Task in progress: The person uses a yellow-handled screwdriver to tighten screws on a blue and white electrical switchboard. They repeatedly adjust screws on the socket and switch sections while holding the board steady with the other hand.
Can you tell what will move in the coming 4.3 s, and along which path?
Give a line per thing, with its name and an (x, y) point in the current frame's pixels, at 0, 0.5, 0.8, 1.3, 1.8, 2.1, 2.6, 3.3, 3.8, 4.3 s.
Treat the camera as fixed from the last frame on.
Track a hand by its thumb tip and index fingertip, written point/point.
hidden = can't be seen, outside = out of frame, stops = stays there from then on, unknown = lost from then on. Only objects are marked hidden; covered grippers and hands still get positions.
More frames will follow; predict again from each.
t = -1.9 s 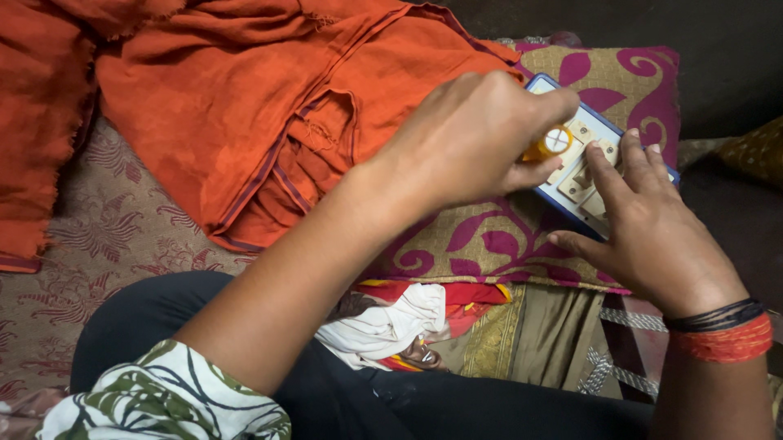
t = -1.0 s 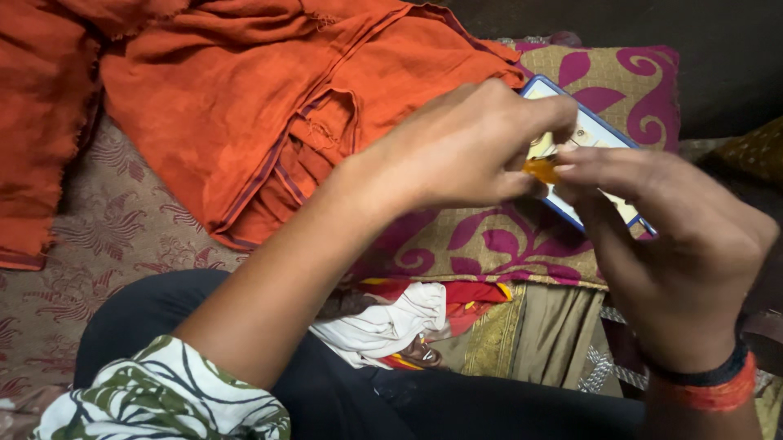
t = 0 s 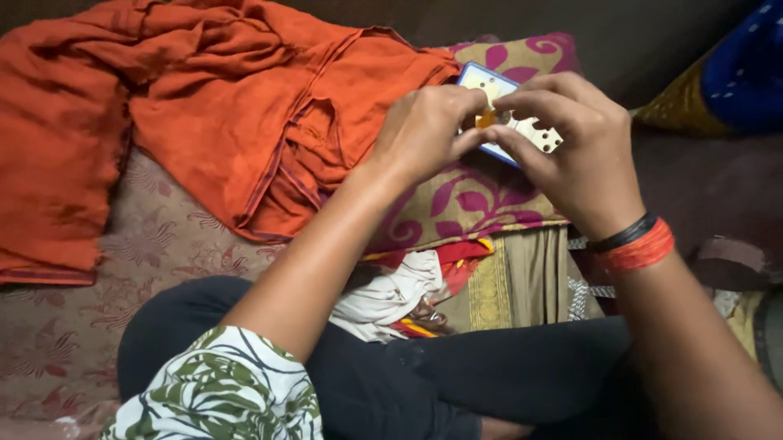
yellow-handled screwdriver: (487, 120) (482, 127) (485, 120) (500, 116) (456, 120) (461, 117) (493, 134) (495, 127) stops
left hand: (488, 131)/(482, 110) (477, 139)/(481, 115) (484, 142)/(478, 115) (492, 135)/(490, 105) (473, 131)/(472, 94) (493, 117)/(464, 103) (488, 142)/(474, 124) (491, 145)/(499, 111) (490, 146)/(491, 111) (493, 141)/(496, 106)
right hand: (494, 136)/(504, 105) (497, 139)/(489, 107) (502, 123)/(500, 102) (526, 121)/(527, 93) (509, 205)/(531, 127) (505, 196)/(526, 120) (491, 140)/(509, 110) (513, 130)/(514, 109) (506, 132)/(509, 105) (511, 135)/(514, 114)

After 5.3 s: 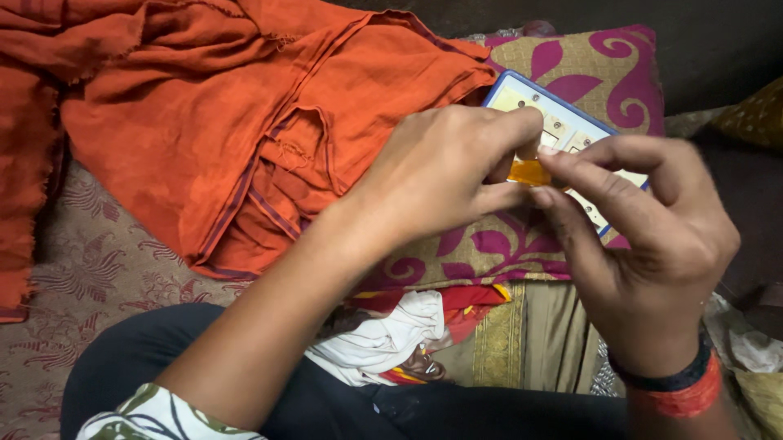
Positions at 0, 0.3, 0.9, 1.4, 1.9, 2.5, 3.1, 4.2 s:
yellow-handled screwdriver: (527, 172) (532, 172) (530, 168) (532, 169) (535, 157) (541, 160) (547, 160) (481, 108)
left hand: (536, 196)/(523, 142) (520, 183)/(525, 149) (523, 184)/(524, 149) (529, 188)/(545, 144) (541, 179)/(561, 125) (540, 179)/(555, 133) (552, 179)/(549, 130) (505, 119)/(484, 77)
right hand: (537, 188)/(553, 152) (545, 200)/(551, 163) (551, 187)/(563, 152) (551, 180)/(555, 160) (562, 174)/(565, 151) (589, 198)/(579, 164) (564, 177)/(575, 147) (516, 240)/(546, 151)

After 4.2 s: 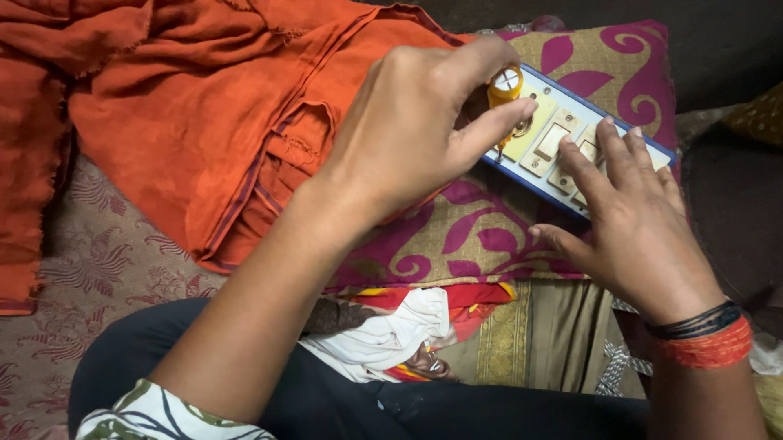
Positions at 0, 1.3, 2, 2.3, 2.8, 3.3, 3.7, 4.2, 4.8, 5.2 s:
yellow-handled screwdriver: (504, 98) (512, 140) (527, 182) (508, 157) (523, 141) (528, 153) (526, 149) (526, 142) (521, 145) (530, 143)
left hand: (529, 109)/(507, 67) (545, 148)/(520, 98) (541, 190)/(528, 153) (516, 179)/(528, 146) (555, 143)/(525, 114) (535, 167)/(521, 138) (526, 161)/(534, 128) (538, 158)/(522, 119) (545, 164)/(520, 122) (524, 153)/(521, 126)
right hand: (533, 235)/(565, 145) (534, 233)/(561, 141) (528, 187)/(555, 165) (527, 171)/(527, 147) (543, 126)/(561, 120) (550, 171)/(544, 132) (555, 153)/(548, 122) (551, 144)/(558, 113) (538, 141)/(560, 118) (553, 158)/(544, 108)

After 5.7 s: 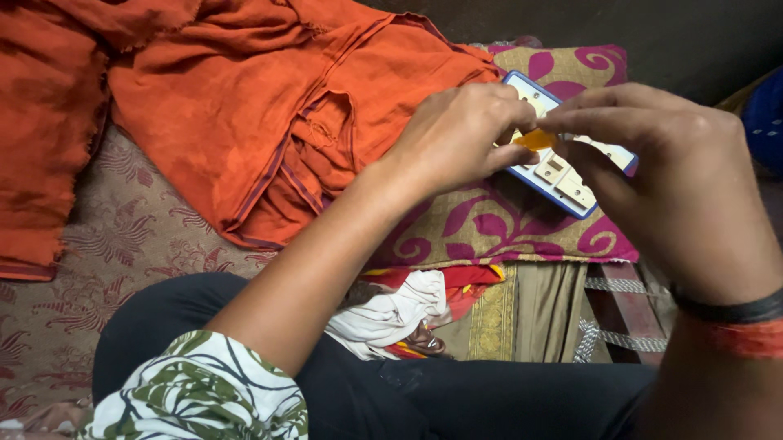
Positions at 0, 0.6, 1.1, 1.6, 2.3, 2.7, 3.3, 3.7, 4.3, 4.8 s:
yellow-handled screwdriver: (533, 141) (532, 139) (535, 139) (531, 148) (500, 108) (499, 109) (516, 126) (530, 140) stops
left hand: (529, 156)/(524, 127) (535, 158)/(530, 126) (528, 158)/(530, 126) (536, 167)/(531, 129) (515, 125)/(503, 105) (518, 123)/(504, 104) (528, 138)/(517, 107) (529, 151)/(521, 119) (523, 143)/(530, 117) (529, 146)/(537, 112)
right hand: (565, 149)/(558, 113) (555, 151)/(558, 109) (563, 144)/(559, 108) (559, 141)/(564, 110) (534, 247)/(553, 183) (532, 246)/(551, 183) (534, 246)/(551, 181) (538, 157)/(573, 129) (562, 130)/(556, 100) (550, 126)/(563, 104)

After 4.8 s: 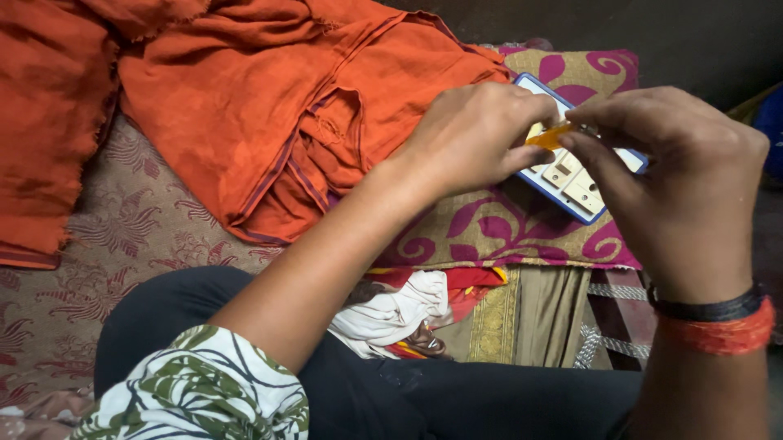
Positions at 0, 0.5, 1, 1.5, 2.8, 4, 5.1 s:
left hand: (542, 150)/(552, 115) (550, 159)/(542, 126) (554, 154)/(551, 124) (554, 160)/(557, 128) (544, 158)/(551, 126) (538, 142)/(527, 124) (537, 155)/(542, 126)
right hand: (569, 131)/(584, 109) (568, 123)/(594, 105) (562, 137)/(596, 102) (569, 149)/(576, 110) (579, 136)/(586, 111) (573, 120)/(587, 97) (572, 153)/(572, 110)

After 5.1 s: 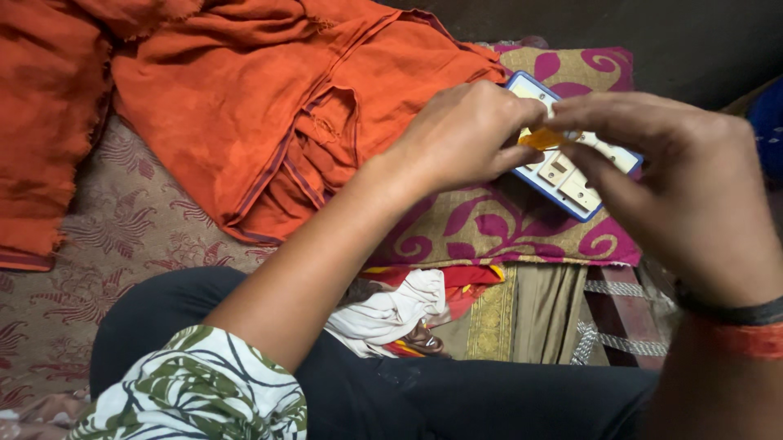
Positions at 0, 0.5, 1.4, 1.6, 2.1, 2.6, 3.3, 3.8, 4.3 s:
yellow-handled screwdriver: (538, 139) (540, 138) (546, 133) (537, 137) (539, 137) (537, 136) (541, 141) (537, 139) (543, 121)
right hand: (564, 151)/(563, 109) (565, 141)/(568, 109) (550, 141)/(578, 107) (556, 134)/(574, 116) (552, 129)/(580, 109) (549, 133)/(580, 104) (560, 128)/(580, 109) (559, 124)/(576, 105) (582, 122)/(587, 97)

